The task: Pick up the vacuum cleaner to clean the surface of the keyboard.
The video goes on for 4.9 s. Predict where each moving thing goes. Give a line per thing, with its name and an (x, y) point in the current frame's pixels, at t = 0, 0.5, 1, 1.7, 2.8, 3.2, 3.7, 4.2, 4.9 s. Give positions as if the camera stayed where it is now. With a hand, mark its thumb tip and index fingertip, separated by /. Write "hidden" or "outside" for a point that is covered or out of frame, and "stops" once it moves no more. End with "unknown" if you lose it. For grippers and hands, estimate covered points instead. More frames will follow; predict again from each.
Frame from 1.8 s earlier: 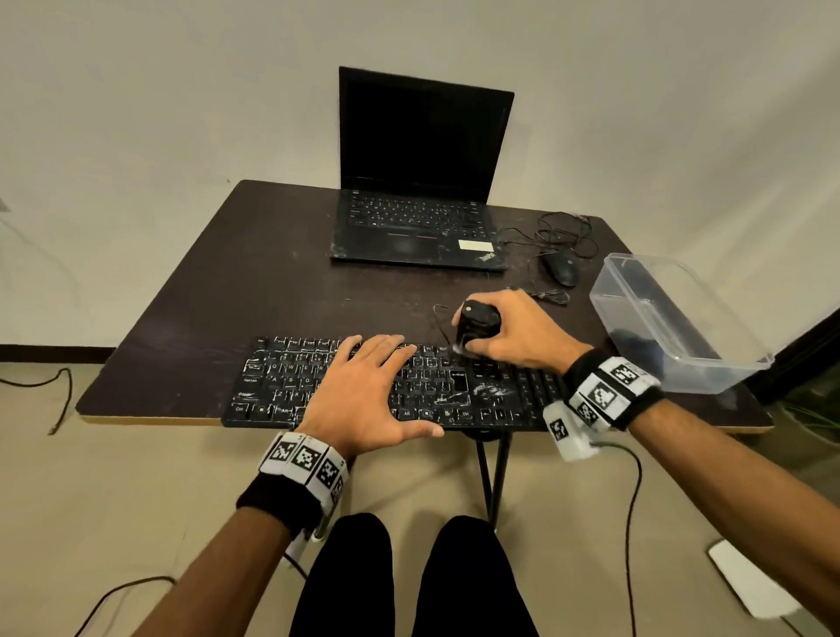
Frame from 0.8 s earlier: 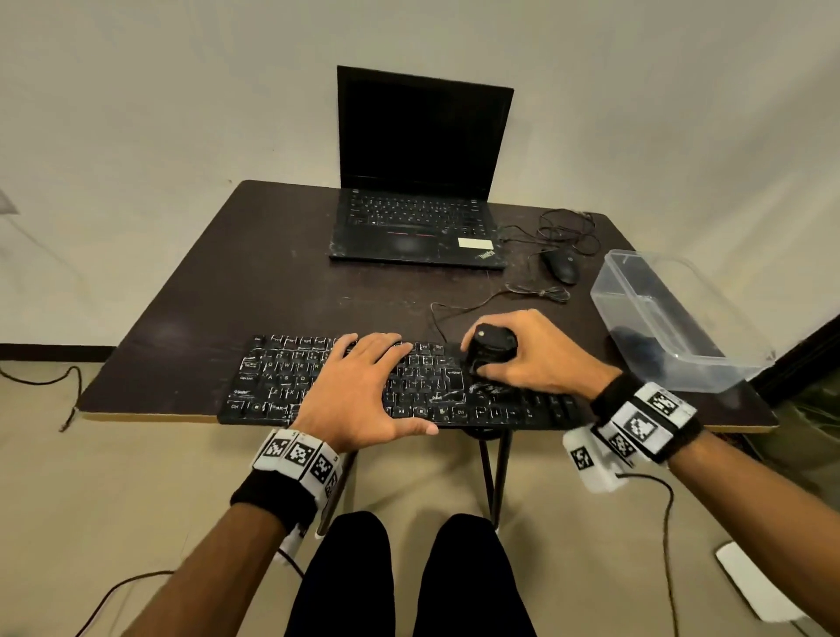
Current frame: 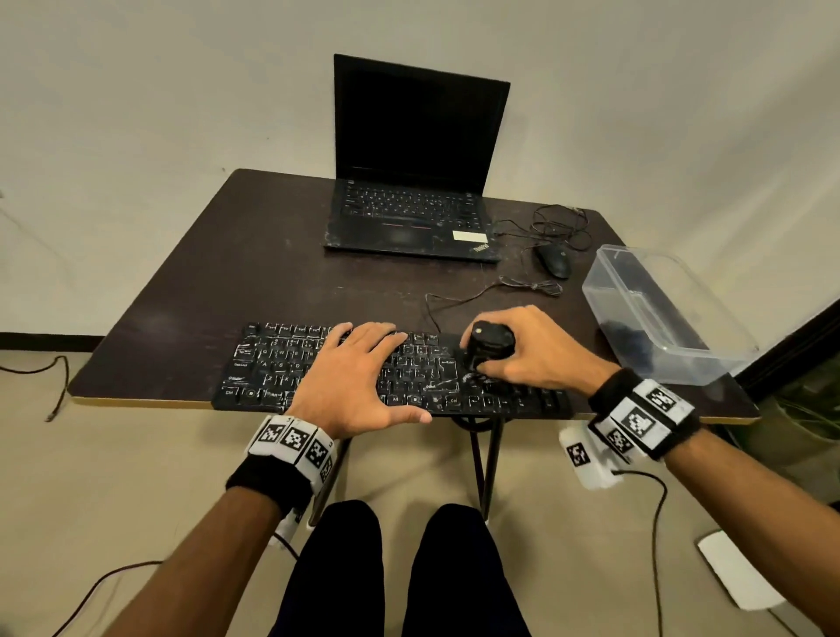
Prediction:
small black handheld vacuum cleaner: (488, 344) (480, 347) (494, 346) (488, 338) (529, 349) (514, 382) (507, 357) (493, 362) (515, 350)
right hand: (484, 367)/(469, 348) (478, 370)/(460, 352) (487, 374)/(471, 356) (480, 368)/(465, 347) (518, 377)/(505, 355) (504, 406)/(496, 387) (489, 384)/(506, 373) (466, 383)/(487, 370) (492, 369)/(515, 360)

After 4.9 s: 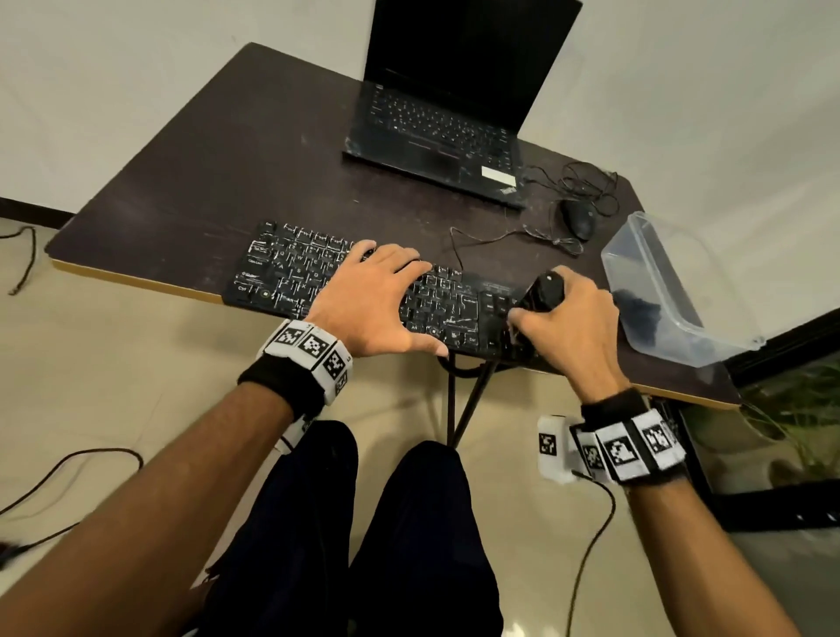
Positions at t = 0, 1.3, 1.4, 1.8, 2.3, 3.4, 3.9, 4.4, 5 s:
small black handheld vacuum cleaner: (539, 298) (536, 302) (550, 281) (522, 280) (511, 267) (528, 253) (507, 242) (497, 246) (533, 253)
left hand: (448, 352)/(426, 266) (442, 350)/(422, 264) (442, 351)/(422, 266) (441, 349)/(420, 263) (443, 351)/(423, 267) (444, 350)/(422, 264) (444, 353)/(422, 266) (444, 351)/(422, 267) (426, 345)/(407, 262)
right hand: (511, 313)/(538, 308) (507, 319)/(518, 307) (520, 292)/(533, 283) (496, 294)/(509, 282) (486, 286)/(499, 274) (500, 270)/(514, 261) (483, 257)/(493, 246) (474, 260)/(487, 250) (507, 268)/(519, 259)

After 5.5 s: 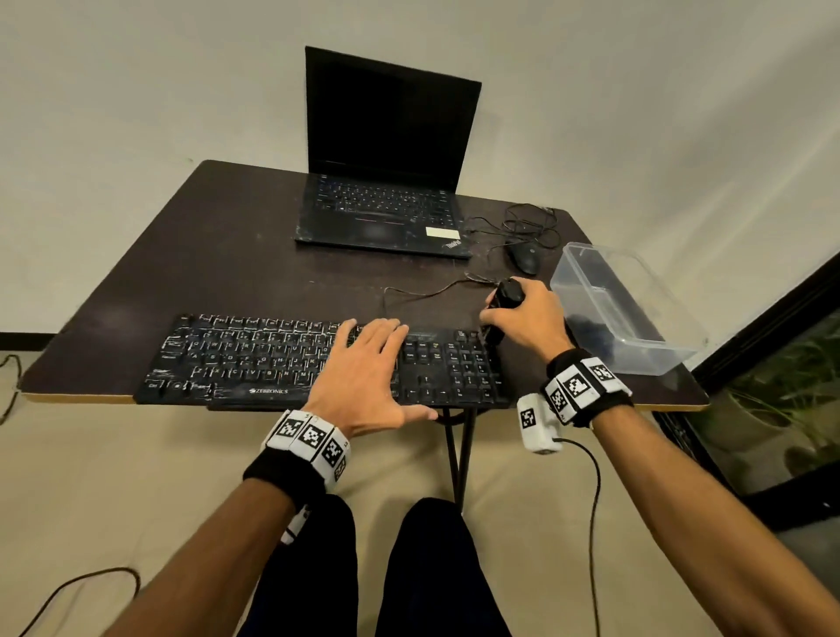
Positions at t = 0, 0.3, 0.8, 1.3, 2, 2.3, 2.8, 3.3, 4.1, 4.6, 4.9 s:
small black handheld vacuum cleaner: (504, 303) (509, 303) (506, 305) (492, 294) (513, 367) (491, 318) (482, 297) (482, 309) (479, 319) (462, 307) (477, 360)
right hand: (477, 316)/(487, 307) (483, 317)/(494, 308) (482, 321)/(493, 311) (470, 309)/(481, 301) (487, 386)/(498, 374) (467, 332)/(477, 323) (461, 308)/(470, 300) (459, 324)/(467, 316) (454, 338)/(465, 327) (442, 320)/(453, 311) (451, 384)/(463, 370)

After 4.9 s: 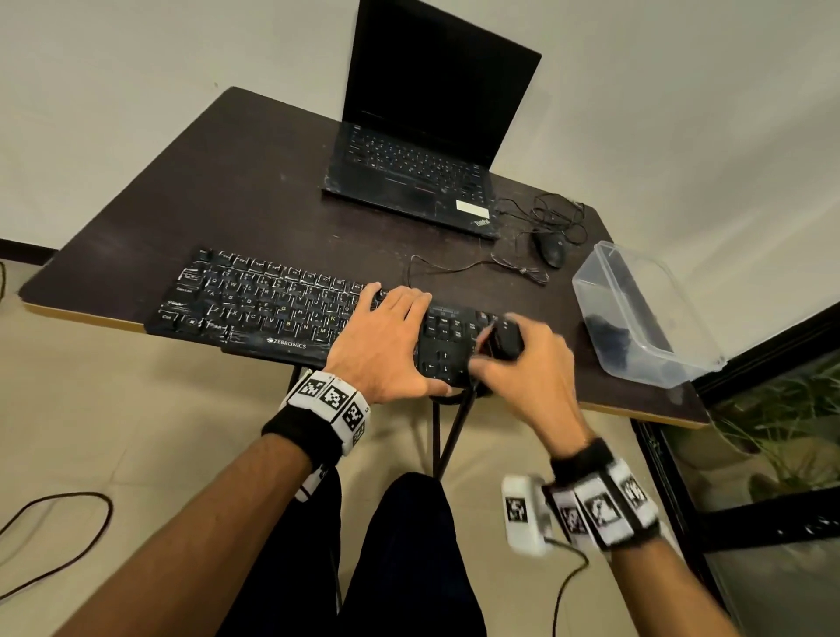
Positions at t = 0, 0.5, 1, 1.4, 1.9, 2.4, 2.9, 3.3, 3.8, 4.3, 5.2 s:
small black handheld vacuum cleaner: (501, 344) (488, 349) (511, 342) (517, 367) (495, 347) (491, 303) (471, 339) (473, 280) (479, 283) (511, 324) (486, 339)
black wired keyboard: (341, 320) (345, 321) (370, 327) (370, 325) (367, 326) (368, 325) (370, 326) (368, 327) (367, 327) (374, 330) (390, 331)
left hand: (454, 388)/(425, 294) (450, 383)/(425, 296) (473, 388)/(449, 298) (455, 389)/(434, 289) (434, 387)/(410, 287) (435, 388)/(409, 290) (430, 383)/(406, 288) (433, 388)/(407, 287) (433, 387)/(408, 286) (434, 385)/(410, 286) (449, 387)/(425, 291)
right hand: (471, 363)/(484, 352) (461, 363)/(473, 350) (479, 355)/(488, 343) (486, 381)/(497, 368) (463, 365)/(476, 352) (467, 312)/(477, 305) (444, 353)/(453, 339) (450, 290)/(463, 285) (460, 296)/(470, 289) (485, 335)/(493, 328) (460, 351)/(471, 341)

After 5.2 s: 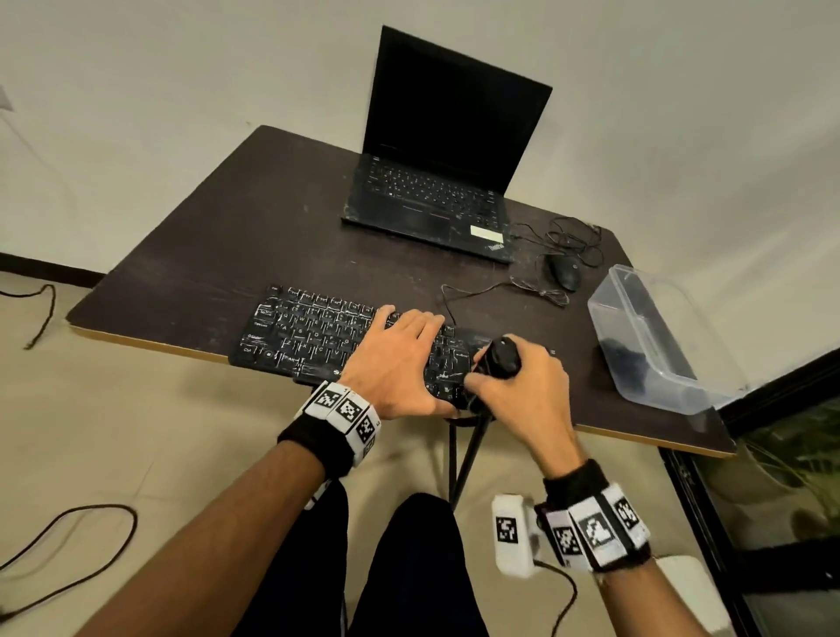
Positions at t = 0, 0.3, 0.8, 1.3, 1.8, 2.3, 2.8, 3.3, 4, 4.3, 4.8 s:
small black handheld vacuum cleaner: (496, 363) (503, 348) (474, 377) (476, 369) (470, 358) (464, 346) (491, 359) (474, 368) (474, 357) (459, 365) (455, 379)
left hand: (460, 411)/(437, 314) (443, 409)/(424, 309) (414, 404)/(389, 309) stops
right hand: (470, 374)/(482, 365) (477, 357)/(489, 347) (448, 381)/(460, 370) (451, 382)/(457, 367) (445, 381)/(447, 364) (437, 372)/(438, 354) (466, 380)/(469, 363) (455, 393)/(448, 371) (454, 386)/(448, 363) (445, 391)/(437, 369) (450, 402)/(431, 380)

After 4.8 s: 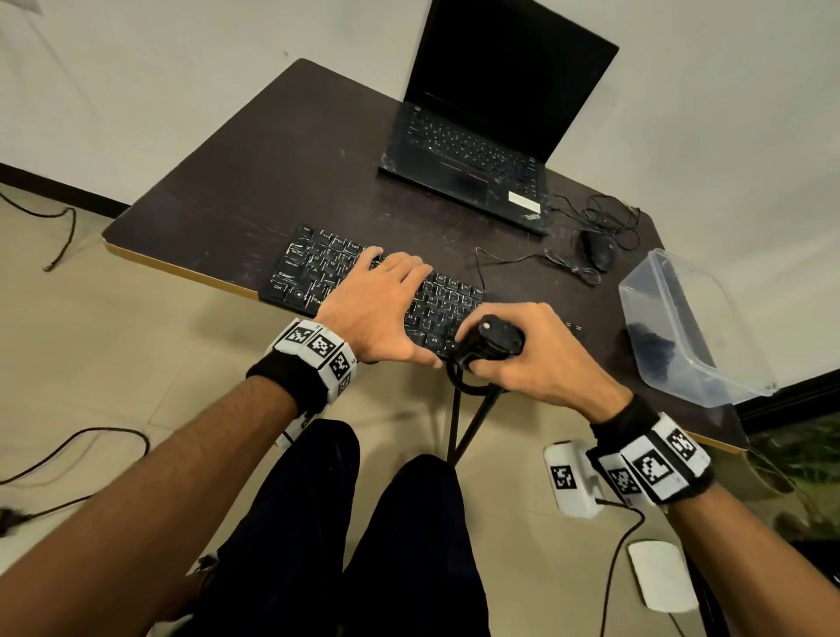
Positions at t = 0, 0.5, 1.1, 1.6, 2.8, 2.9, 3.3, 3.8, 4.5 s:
small black handheld vacuum cleaner: (490, 341) (491, 333) (511, 304) (516, 293) (518, 271) (513, 276) (503, 272) (510, 275) (491, 258)
left hand: (442, 362)/(423, 268) (441, 362)/(423, 267) (442, 364)/(424, 269) (443, 362)/(426, 266) (384, 332)/(330, 268) stops
right hand: (481, 364)/(465, 340) (481, 355)/(463, 333) (498, 326)/(485, 303) (502, 313)/(490, 292) (505, 293)/(493, 274) (499, 300)/(489, 280) (490, 296)/(480, 276) (495, 296)/(486, 277) (478, 286)/(472, 266)

